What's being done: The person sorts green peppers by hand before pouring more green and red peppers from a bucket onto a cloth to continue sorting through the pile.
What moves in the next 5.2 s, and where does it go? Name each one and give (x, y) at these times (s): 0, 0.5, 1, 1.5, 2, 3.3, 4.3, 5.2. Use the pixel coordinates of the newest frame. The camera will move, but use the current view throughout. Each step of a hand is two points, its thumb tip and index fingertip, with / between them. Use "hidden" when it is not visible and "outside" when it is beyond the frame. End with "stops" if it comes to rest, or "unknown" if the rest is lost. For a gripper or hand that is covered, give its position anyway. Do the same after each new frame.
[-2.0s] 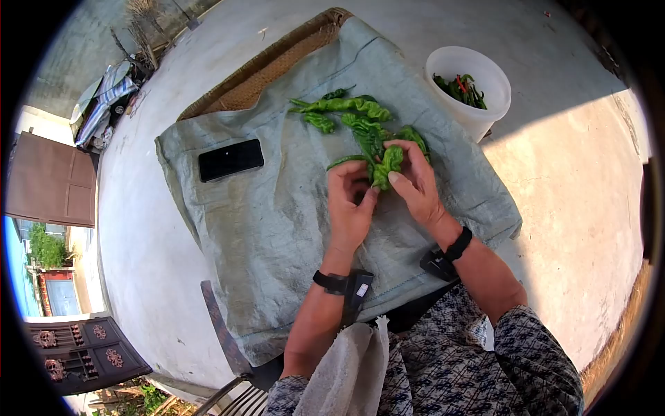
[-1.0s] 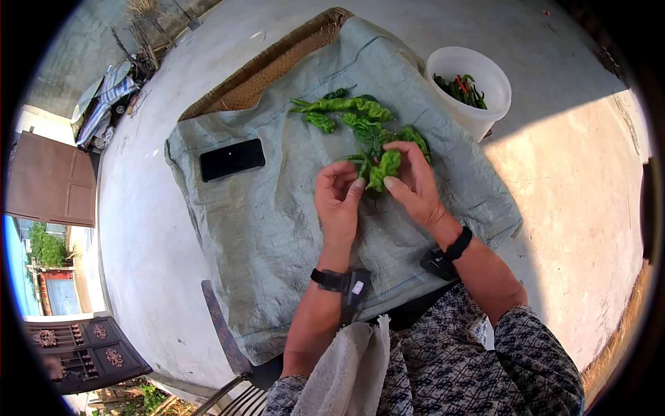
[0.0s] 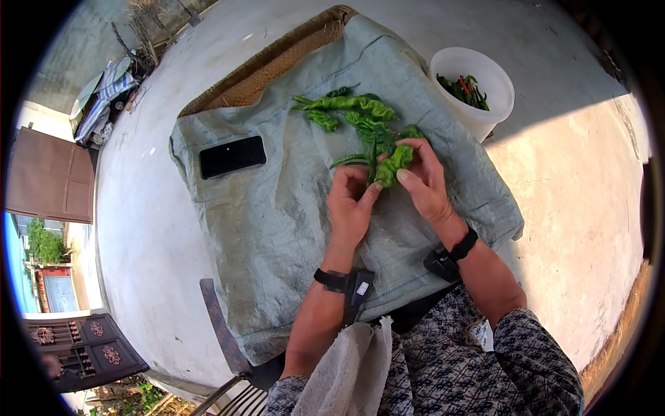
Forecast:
white plastic bucket: (472, 93) (472, 93) (472, 93) (472, 93) (472, 93) (472, 93) (472, 93) (484, 82)
wrinkled light green pepper: (394, 165) (392, 166) (383, 175) (382, 174) (379, 175) (357, 152) hidden hidden
bunch of thin green peppers: (362, 160) (349, 166) (358, 163) (356, 159) (357, 157) (337, 153) (341, 164) (341, 164)
batch of green and red peppers: (463, 93) (463, 93) (463, 93) (463, 93) (463, 93) (463, 93) (463, 93) (480, 80)
left hand: (379, 185)/(365, 176) (353, 180)/(347, 167) (359, 181)/(355, 169) (360, 179)/(360, 166) (357, 178)/(358, 165) (351, 177)/(332, 155) (396, 194)/(387, 156) (395, 192)/(390, 163)
right hand: (399, 173)/(398, 144) (396, 177)/(396, 143) (385, 188)/(386, 151) (382, 190)/(384, 153) (379, 192)/(383, 154) (386, 182)/(391, 143) (524, 96)/(522, 108) (517, 66)/(517, 70)

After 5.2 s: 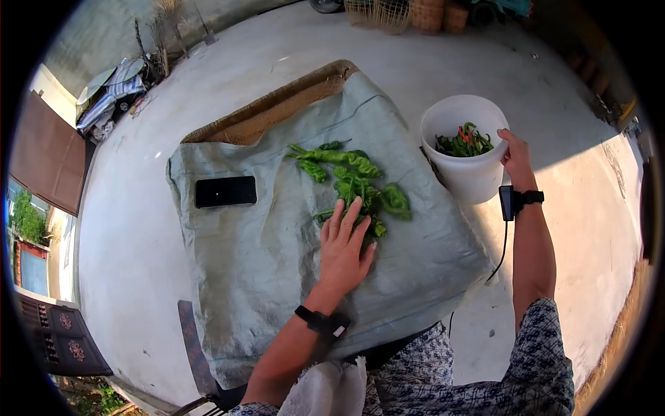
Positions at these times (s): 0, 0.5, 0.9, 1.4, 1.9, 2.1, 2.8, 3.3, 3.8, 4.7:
white plastic bucket: (465, 146) (456, 101) (362, 151) (309, 159) (280, 134) (266, 140) (258, 111) (221, 117) (171, 127) (273, 48)
batch of green and red peppers: (463, 142) (466, 111) (397, 142) (348, 183) (292, 225) (282, 225) (311, 192) stops
left hand: (371, 246)/(369, 220) (367, 246)/(366, 223) (366, 244)/(363, 214) (369, 247)/(345, 205) (373, 248)/(355, 209) (374, 245)/(356, 210) (367, 246)/(342, 201) (365, 242)/(341, 205) (365, 240)/(342, 205) (364, 238)/(346, 211)
right hand: (500, 129)/(500, 133) (516, 68)/(517, 69) (397, 90)/(417, 66) (286, 147)/(291, 104) (250, 200)/(228, 181) (246, 208)/(221, 187) (269, 151)/(239, 114) (251, 132)/(226, 74) (227, 100)/(211, 24) (335, 8)/outside

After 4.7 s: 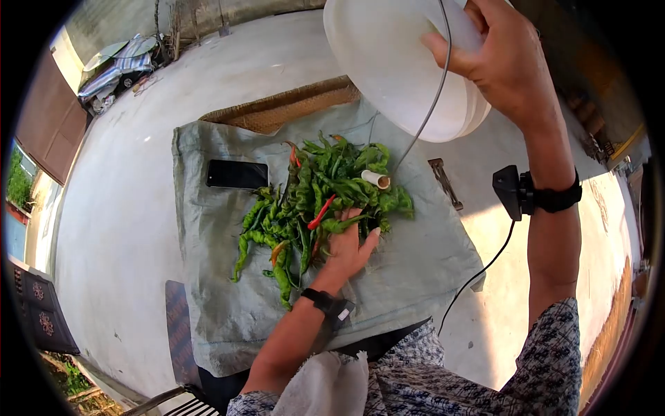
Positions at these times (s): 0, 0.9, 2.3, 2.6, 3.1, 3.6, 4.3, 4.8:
white plastic bucket: (410, 57) (471, 154) (448, 167) (447, 167) (459, 160) stops
small dark green pepper: hidden hidden hidden hidden hidden (384, 183) (448, 152) hidden
left hand: (375, 232)/(361, 205) (371, 232)/(360, 208) (366, 234)/(358, 213) (367, 233)/(359, 212) (363, 226)/(359, 202) (362, 229)/(362, 222) (368, 226)/(367, 218) (373, 231)/(371, 221)
right hand: (428, 41)/(452, 1) (501, 158)/(498, 163) (480, 173)/(473, 186) (477, 174)/(473, 186) (439, 164)/(441, 159) (380, 191)/(387, 175) (448, 152)/(448, 142) (388, 195)/(379, 177)

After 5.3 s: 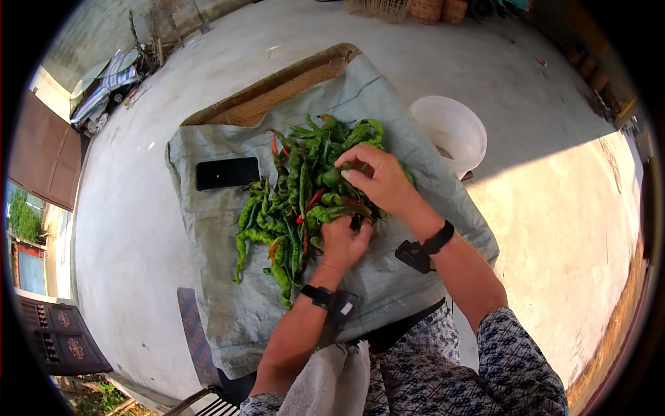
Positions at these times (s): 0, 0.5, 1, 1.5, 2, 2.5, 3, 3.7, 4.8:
stubby dark green pepper: (332, 178) (358, 160) (431, 122) hidden hidden hidden hidden hidden hidden
left hand: (367, 220)/(364, 210) (368, 220)/(369, 211) (370, 220)/(370, 210) (371, 217)/(370, 205) (382, 219)/(374, 225) (390, 226)/(377, 225) (384, 223)/(375, 231) (389, 223)/(378, 219) (388, 234)/(386, 217)
right hand: (347, 175)/(342, 167) (375, 159)/(365, 147) (447, 116)/(442, 116) (414, 150)/(413, 138) (380, 181)/(381, 171) (385, 178)/(381, 173) (380, 187)/(379, 179) (360, 176)/(360, 152) (331, 198)/(325, 184)

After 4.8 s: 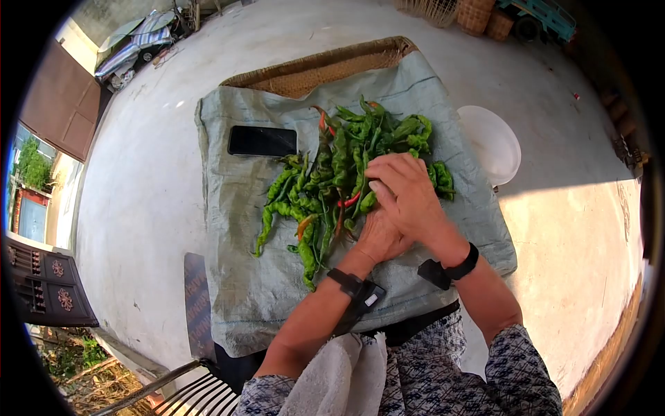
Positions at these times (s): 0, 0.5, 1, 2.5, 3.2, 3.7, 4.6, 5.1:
batch of green and red peppers: (348, 172) (348, 172) (348, 172) (348, 172) (348, 172) (367, 164) (392, 178) (392, 178)
long light green pepper: hidden hidden hidden (443, 118) (468, 145) (482, 163) stops
left hand: (417, 230)/(417, 215) (415, 230)/(412, 219) (414, 225)/(410, 217) (417, 220)/(410, 217) (418, 221)/(410, 218) (404, 205)/(401, 179) (401, 201)/(397, 233) (388, 177)/(357, 219)
right hand: (377, 188)/(373, 174) (355, 167)/(360, 146) (379, 149)/(387, 145) (455, 139)/(454, 139) (486, 145)/(486, 139) (437, 172)/(434, 164) (417, 186)/(422, 179) (416, 186)/(423, 179)

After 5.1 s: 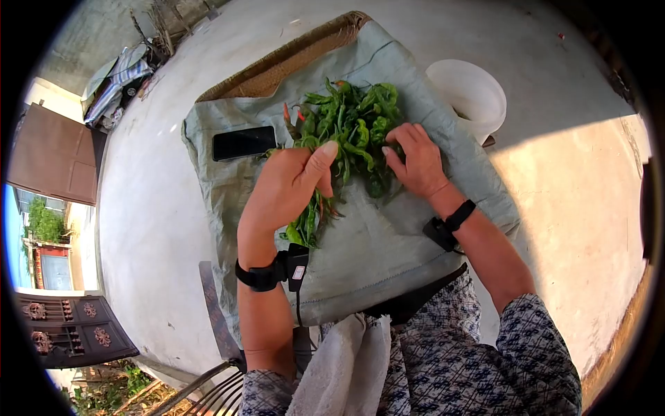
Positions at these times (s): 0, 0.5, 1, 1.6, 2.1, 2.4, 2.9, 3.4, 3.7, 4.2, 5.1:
small olive green pepper: hidden hidden hidden hidden hidden hidden (271, 156) (273, 148) (242, 132) (372, 152) (386, 146)
left hand: (334, 143)/(320, 193) (291, 133)/(273, 149) (323, 222)/(291, 201) (295, 201)/(290, 175) (256, 171)/(249, 159) (262, 157)/(254, 157) (263, 157)/(256, 151) (268, 149)/(265, 140) (242, 132)/(243, 131) (368, 163)/(358, 145) (373, 170)/(371, 158)

